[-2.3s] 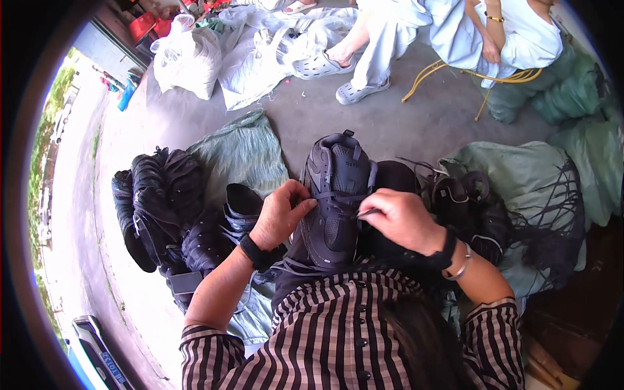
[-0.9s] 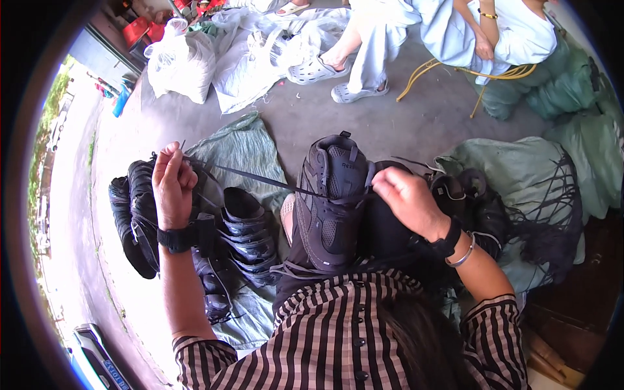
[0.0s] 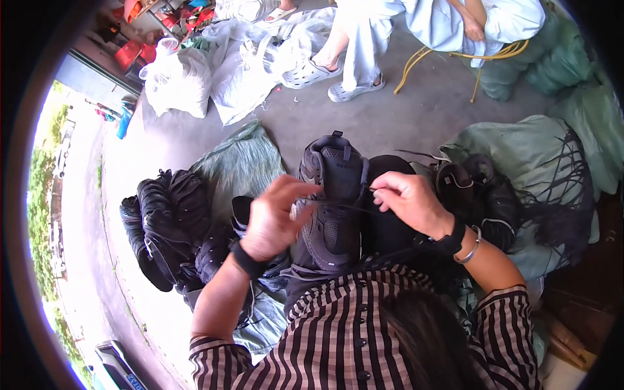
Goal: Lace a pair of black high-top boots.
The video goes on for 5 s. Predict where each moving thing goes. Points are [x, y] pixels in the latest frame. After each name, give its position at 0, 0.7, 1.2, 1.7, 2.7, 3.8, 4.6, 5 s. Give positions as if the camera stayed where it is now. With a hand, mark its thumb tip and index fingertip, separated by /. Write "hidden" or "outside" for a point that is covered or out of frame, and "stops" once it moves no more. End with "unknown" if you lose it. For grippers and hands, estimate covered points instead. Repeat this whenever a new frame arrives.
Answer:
black flat shoelace: [336, 203] [332, 208] [335, 209] [334, 208] [341, 207] [338, 203] [329, 197] [351, 216]
left hand: [295, 206]/[301, 189] [293, 199]/[293, 180] [309, 205]/[310, 207] [310, 200]/[310, 202] [327, 200]/[328, 192] [343, 153]/[351, 155] [167, 200]/[171, 190] [337, 224]/[335, 211]
right hand: [382, 191]/[378, 190] [366, 204]/[372, 205] [364, 202]/[370, 203] [364, 204]/[371, 204] [372, 203]/[370, 198] [344, 169]/[343, 186] [526, 159]/[523, 163] [383, 214]/[382, 217]

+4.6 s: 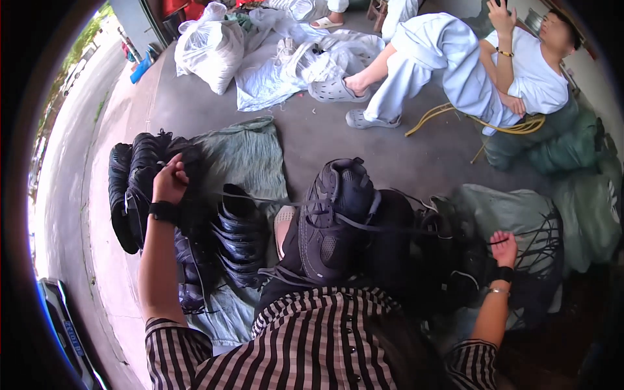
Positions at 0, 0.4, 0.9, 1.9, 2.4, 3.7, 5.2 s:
black flat shoelace: [333, 214] [354, 238] [355, 225] [345, 222] [345, 223] [337, 211] [342, 226]
left hand: [172, 159]/[180, 151] [340, 241]/[343, 229] [340, 222]/[327, 213] [325, 214]/[312, 208] [327, 203]/[322, 198] [237, 144]/[235, 141] [319, 213]/[318, 224]
right hand: [511, 232]/[507, 234] [383, 245]/[380, 247] [390, 234]/[388, 240] [430, 220]/[421, 224] [371, 239]/[374, 237] [387, 219]/[380, 214] [374, 224]/[378, 225]

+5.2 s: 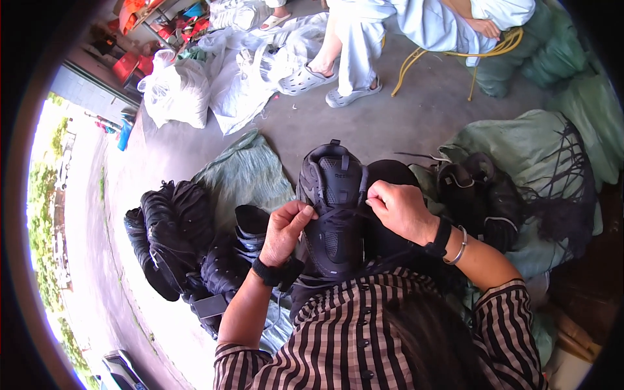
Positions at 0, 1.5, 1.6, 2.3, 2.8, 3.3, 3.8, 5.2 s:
black flat shoelace: [337, 213] [344, 205] [351, 206] [357, 197] [346, 207] [351, 204] [372, 199] [336, 205]
left hand: [310, 209]/[314, 219] [339, 200]/[333, 196] [341, 202]/[338, 196] [329, 190]/[333, 183] [319, 194]/[324, 190] [327, 195]/[331, 192] [342, 207]/[344, 201] [326, 189]/[319, 186]
right hand: [370, 199]/[375, 199] [364, 207]/[370, 199] [364, 203]/[370, 198] [372, 113]/[366, 123] [370, 178]/[363, 181] [373, 175]/[365, 176] [382, 167]/[378, 167] [358, 187]/[360, 188]

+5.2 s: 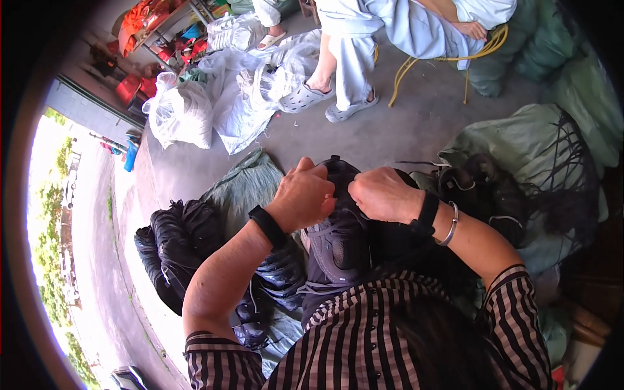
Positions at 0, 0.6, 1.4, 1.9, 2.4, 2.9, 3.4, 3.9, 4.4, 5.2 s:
left hand: [330, 200]/[323, 198] [332, 205]/[326, 201] [327, 205]/[327, 204] [326, 207]/[326, 204] [338, 212]/[335, 203] [328, 213]/[319, 220] [307, 223]/[301, 245] [320, 210]/[331, 218] [174, 212]/[181, 207] [323, 218]/[313, 209]
right hand: [361, 196]/[363, 197] [357, 202]/[358, 201] [353, 206]/[358, 204] [353, 205]/[356, 201] [350, 201]/[353, 210] [361, 231]/[376, 227] [370, 223]/[372, 231] [390, 185]/[389, 212] [515, 168]/[517, 183] [414, 193]/[414, 197]

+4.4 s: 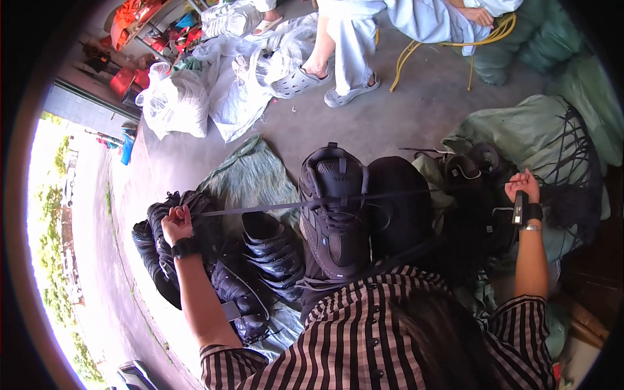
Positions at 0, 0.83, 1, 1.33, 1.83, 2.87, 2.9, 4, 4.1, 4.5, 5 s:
left hand: [170, 204]/[177, 199] [323, 209]/[313, 199] [321, 210]/[305, 200] [313, 208]/[304, 207] [287, 187]/[287, 179] [269, 218]/[272, 212] [270, 216]/[274, 210] [311, 209]/[313, 213] [306, 202]/[308, 205] [311, 215]/[314, 225] [318, 198]/[314, 202]
right hand: [522, 161]/[523, 177] [419, 184]/[419, 188] [424, 187]/[422, 186] [378, 235]/[383, 227] [387, 198]/[378, 193] [441, 190]/[435, 192] [442, 185]/[438, 184] [372, 195]/[375, 191] [374, 196]/[375, 192] [381, 196]/[378, 197] [380, 197]/[377, 196]

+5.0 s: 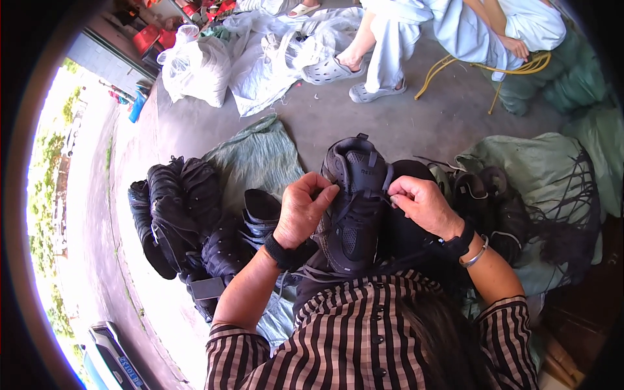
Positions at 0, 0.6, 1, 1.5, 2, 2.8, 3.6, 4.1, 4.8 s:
black flat shoelace: [360, 203] [343, 206] [346, 201] [387, 194] [465, 180] [355, 188] [407, 170] [421, 178] [352, 191]
left hand: [336, 187]/[330, 191] [333, 197]/[342, 180] [338, 202]/[350, 191] [365, 205]/[365, 194] [366, 189]/[362, 176] [336, 191]/[329, 184] [326, 192]/[317, 185] [370, 148]/[377, 162] [152, 173]/[155, 170]
right hand: [396, 198]/[394, 196] [391, 196]/[394, 194] [375, 186]/[380, 186] [409, 189]/[412, 187] unknown

